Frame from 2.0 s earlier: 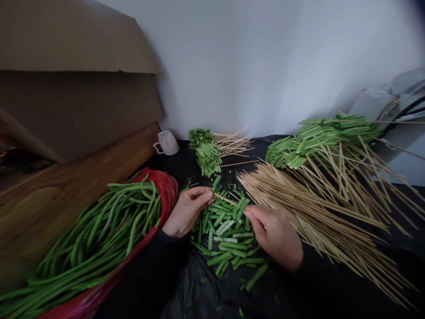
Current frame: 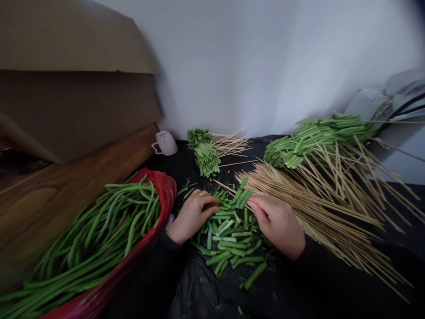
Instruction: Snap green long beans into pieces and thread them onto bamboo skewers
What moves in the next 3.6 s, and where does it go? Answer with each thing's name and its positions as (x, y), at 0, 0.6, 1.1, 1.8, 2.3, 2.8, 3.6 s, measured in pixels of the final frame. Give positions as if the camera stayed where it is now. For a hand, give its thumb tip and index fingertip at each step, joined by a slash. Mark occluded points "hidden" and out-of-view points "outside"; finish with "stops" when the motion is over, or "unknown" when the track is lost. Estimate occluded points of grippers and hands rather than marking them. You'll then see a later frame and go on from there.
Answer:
bamboo skewer with bean pieces: (240, 195) (237, 198) (236, 201) (236, 202) (237, 204) (236, 205) (237, 197)
short green bean piece: (240, 191) (238, 193) (236, 196) (236, 197) (236, 200) (236, 200) (236, 194)
short green bean piece: hidden (204, 185) (205, 188) (206, 188) (212, 191) (210, 192) (232, 194)
left hand: (221, 208)/(224, 207) (205, 187)/(206, 186) (207, 188)/(209, 185) (207, 189)/(208, 187) (213, 192)/(213, 192) (213, 194)/(211, 193) (224, 201)/(226, 196)
right hand: (252, 203)/(247, 208) (250, 207)/(245, 211) (248, 209)/(243, 212) (248, 209)/(243, 213) (247, 210)/(243, 216) (247, 212)/(242, 217) (250, 206)/(244, 210)

